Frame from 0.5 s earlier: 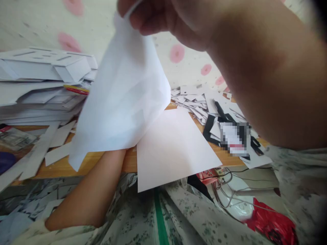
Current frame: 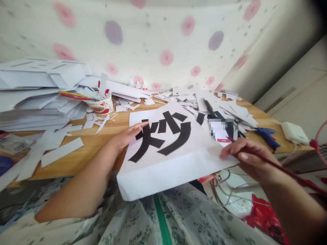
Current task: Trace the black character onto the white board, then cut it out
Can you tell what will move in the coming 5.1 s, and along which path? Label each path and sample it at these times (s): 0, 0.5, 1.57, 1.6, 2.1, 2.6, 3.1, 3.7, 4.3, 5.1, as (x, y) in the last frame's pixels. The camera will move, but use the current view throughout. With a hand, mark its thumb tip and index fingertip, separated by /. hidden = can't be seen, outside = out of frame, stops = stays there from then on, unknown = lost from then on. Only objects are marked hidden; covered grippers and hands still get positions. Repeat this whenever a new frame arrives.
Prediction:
red pencil: (278, 167) (244, 185) (162, 111) (162, 111) (162, 113) (162, 113) (161, 113) (160, 114) (159, 114) (162, 111)
paper sheet with black character: (166, 146) (163, 147) (160, 144) stops
left hand: (142, 127)/(148, 123) (155, 155)/(157, 133) (150, 140)/(148, 123) stops
right hand: (237, 154)/(234, 154) (216, 155)/(212, 160) (151, 116)/(155, 116) (151, 116)/(155, 116) (151, 118)/(154, 118) (152, 119)/(155, 120) (152, 120)/(155, 120) (152, 123)/(155, 122) (151, 123)/(154, 122) (153, 116)/(157, 118)

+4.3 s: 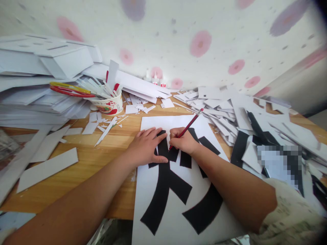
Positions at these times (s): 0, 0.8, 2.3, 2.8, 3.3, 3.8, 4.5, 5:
red pencil: (186, 129) (189, 123) (201, 124) (191, 133) (191, 132) (192, 129) (190, 127) (186, 125)
right hand: (172, 141)/(178, 141) (174, 128)/(180, 131) (184, 132)/(189, 134) (171, 140)/(180, 143) (172, 137)/(180, 140) (173, 133)/(181, 137) (173, 132)/(181, 135) (173, 124)/(180, 130)

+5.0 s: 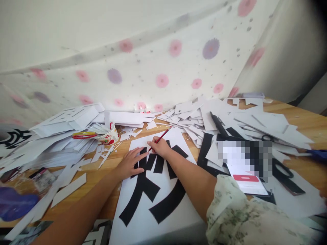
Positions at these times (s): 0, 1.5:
red pencil: (158, 140) outside
right hand: (148, 142)/(154, 145) (232, 227)/(228, 220)

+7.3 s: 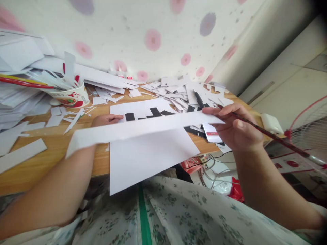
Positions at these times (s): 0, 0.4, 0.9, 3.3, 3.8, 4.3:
red pencil: (273, 137) (258, 160) (195, 180) (187, 104) (164, 115) hidden
paper sheet with black character: (146, 122) (152, 144) (149, 144) (169, 77) (160, 91) (173, 88)
white board: (148, 155) hidden hidden hidden hidden (127, 132)
left hand: (118, 113)/(118, 119) (120, 120)/(123, 118) (119, 120)/(122, 119) unknown
right hand: (234, 123)/(226, 117) (219, 140)/(216, 135) (174, 170)/(170, 156) (184, 90)/(184, 91) (164, 111)/(166, 105) (170, 108)/(170, 97)

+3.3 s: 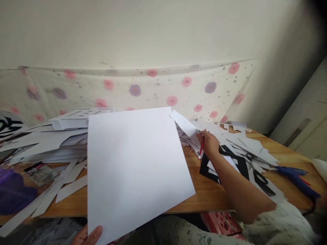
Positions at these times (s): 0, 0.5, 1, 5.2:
red pencil: (202, 146) (182, 155) hidden (211, 188)
paper sheet with black character: (184, 124) (177, 134) (188, 132) (188, 132)
white board: hidden hidden (151, 171) (161, 171)
right hand: (197, 134)/(198, 134) (181, 151)/(183, 146) (186, 148)/(186, 139) (201, 189)/(203, 177)

